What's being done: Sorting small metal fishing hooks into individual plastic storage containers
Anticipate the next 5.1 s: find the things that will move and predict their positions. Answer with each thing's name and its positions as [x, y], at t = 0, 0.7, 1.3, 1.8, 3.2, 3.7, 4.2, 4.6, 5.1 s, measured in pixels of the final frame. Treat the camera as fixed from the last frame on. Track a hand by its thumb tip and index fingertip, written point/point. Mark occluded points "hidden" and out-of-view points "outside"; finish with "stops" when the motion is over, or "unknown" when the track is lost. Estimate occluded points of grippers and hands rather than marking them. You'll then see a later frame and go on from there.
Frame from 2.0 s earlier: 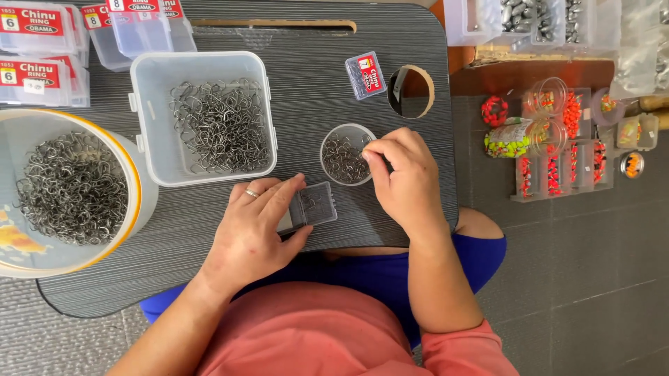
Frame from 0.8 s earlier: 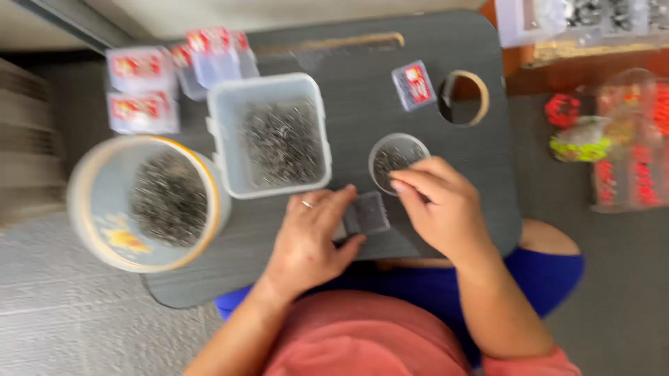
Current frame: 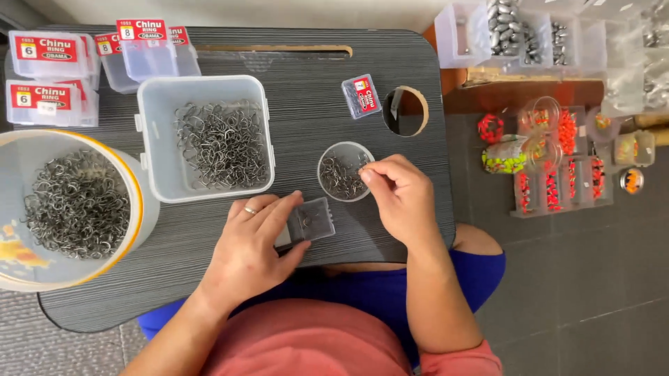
small metal fishing hook: [361, 169] [321, 201] hidden hidden hidden hidden hidden hidden hidden
small metal fishing hook: hidden hidden [348, 169] [326, 198] hidden hidden hidden hidden hidden
right hand: [366, 171]/[361, 173] [328, 198]/[324, 194] [355, 173]/[348, 171] [333, 197]/[330, 196] [359, 159]/[352, 163] [356, 164]/[354, 167] [368, 165]/[365, 166] [355, 170]/[353, 172] [362, 162]/[356, 162]

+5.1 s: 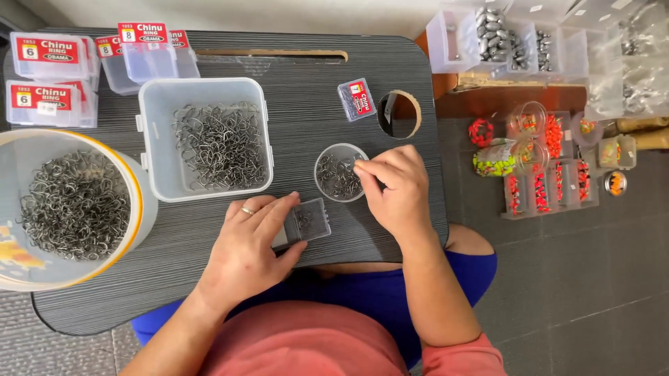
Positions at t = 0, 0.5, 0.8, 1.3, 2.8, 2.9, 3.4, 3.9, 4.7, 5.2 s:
small metal fishing hook: [354, 163] [351, 179] [326, 208] [317, 213] hidden hidden hidden hidden hidden hidden
left hand: [302, 239]/[296, 193] [312, 244]/[301, 204] [322, 231]/[315, 201] [307, 222]/[310, 220] [312, 228]/[310, 209] [319, 238]/[309, 197] [310, 239]/[301, 195] [315, 244]/[302, 198] [342, 177]/[345, 175] [344, 174]/[345, 174]
right hand: [360, 164]/[355, 164] [358, 177]/[352, 177] [335, 206]/[329, 208] [326, 208]/[322, 210] [354, 165]/[347, 166] [344, 168]/[341, 162] [339, 174]/[340, 167] [357, 170]/[354, 173] [363, 176]/[361, 179] [365, 169]/[366, 152]

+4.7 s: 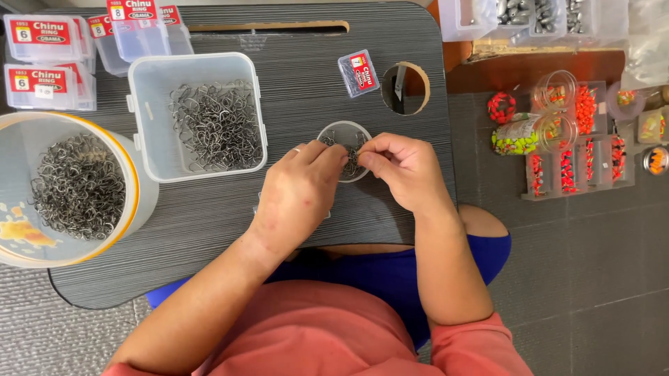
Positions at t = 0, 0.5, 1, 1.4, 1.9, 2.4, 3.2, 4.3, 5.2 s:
tangled bunch of fishing hooks: [352, 158] [353, 155] [354, 156] [356, 157] [356, 152] [341, 183] [335, 164] [358, 156] [350, 170]
left hand: [339, 157]/[342, 155] [341, 155]/[343, 155] [340, 158]/[345, 155] [342, 159]/[345, 155] [337, 157]/[341, 156] [322, 164]/[330, 156] [326, 167]/[329, 163] [302, 196]/[307, 189] [320, 167]/[326, 169]
right hand: [362, 157]/[360, 160] [366, 149]/[366, 131] [362, 156]/[368, 137] [366, 150]/[375, 129] [371, 146]/[373, 136] [352, 185]/[347, 187] [341, 168]/[340, 159] [369, 154]/[363, 154] [357, 166]/[352, 166]

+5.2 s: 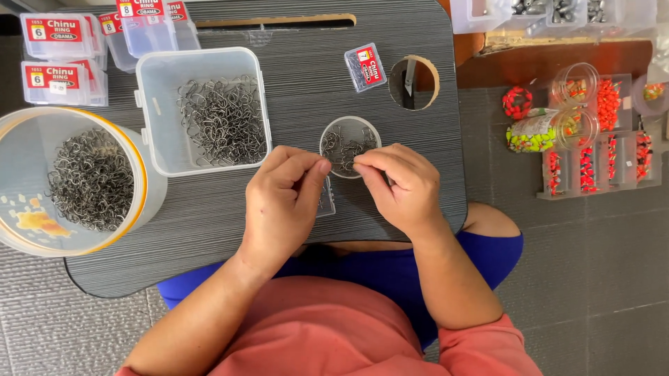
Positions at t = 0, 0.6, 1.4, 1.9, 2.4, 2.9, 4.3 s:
tangled bunch of fishing hooks: hidden hidden [352, 152] [350, 150] [357, 154] [364, 143] [359, 154]
left hand: [320, 160]/[327, 163] [311, 189]/[307, 187] [310, 187]/[310, 192] [310, 203]/[307, 189] [347, 154]/[347, 151] [341, 147]/[344, 149] [317, 177]/[320, 179]
right hand: [359, 159]/[354, 159] [353, 164]/[346, 164] [356, 152]/[359, 140] [359, 142]/[352, 145] [366, 145]/[361, 147] [373, 142]/[371, 138] [367, 148]/[363, 144]

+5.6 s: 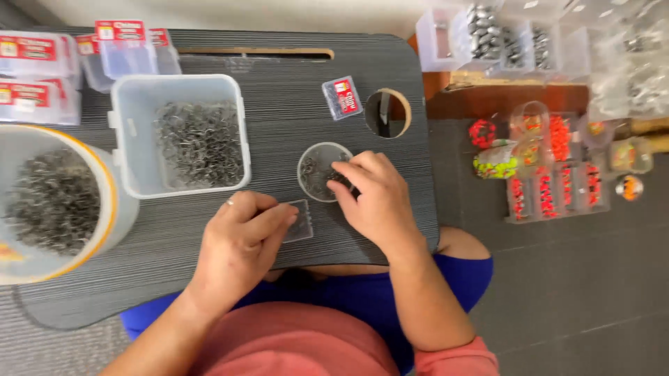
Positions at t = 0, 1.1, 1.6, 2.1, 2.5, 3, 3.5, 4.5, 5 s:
tangled bunch of fishing hooks: [332, 175] [340, 174] [333, 176] [336, 175] [337, 173] [324, 192] [338, 174] [331, 173] [324, 175]
left hand: [288, 214]/[291, 214] [327, 175]/[329, 174] [322, 181]/[321, 184] [306, 180]/[306, 183] [280, 220]/[273, 213] [315, 192]/[318, 194] [281, 206]/[286, 210] [281, 198]/[279, 196] [275, 212]/[275, 209]
right hand: [333, 181]/[334, 168] [350, 167]/[347, 162] [345, 171]/[341, 170] [348, 171]/[342, 171] [347, 172]/[340, 169] [333, 189]/[329, 189] [350, 173]/[341, 169] [334, 175]/[337, 163] [330, 171]/[330, 174]

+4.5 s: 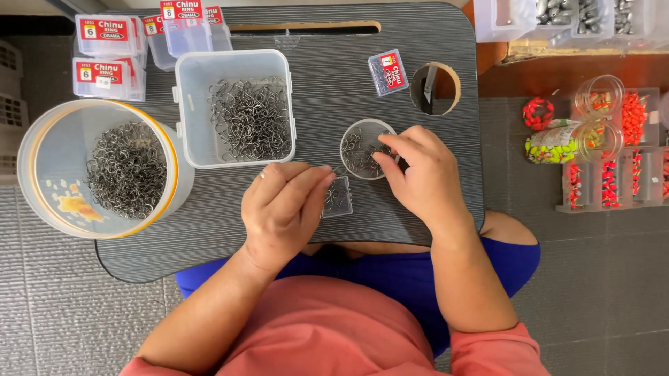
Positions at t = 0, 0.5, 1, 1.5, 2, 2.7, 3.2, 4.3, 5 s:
tangled bunch of fishing hooks: [376, 149] [369, 152] [371, 154] [378, 154] [380, 149] [366, 166] [379, 156] [367, 170] [381, 156]
left hand: [329, 172]/[327, 170] [322, 186]/[323, 183] [351, 172]/[355, 163] [365, 153]/[370, 152] [340, 167]/[344, 167] [358, 169]/[364, 161] [356, 162]/[362, 167] [364, 174]/[363, 167] [332, 169]/[330, 169]
right hand: [379, 151]/[382, 139] [375, 148]/[375, 151] [381, 148]/[377, 152] [391, 147]/[386, 151] [390, 146]/[385, 145] [374, 163]/[369, 170] [391, 149]/[382, 155] [378, 160]/[372, 166] [392, 147]/[385, 151]

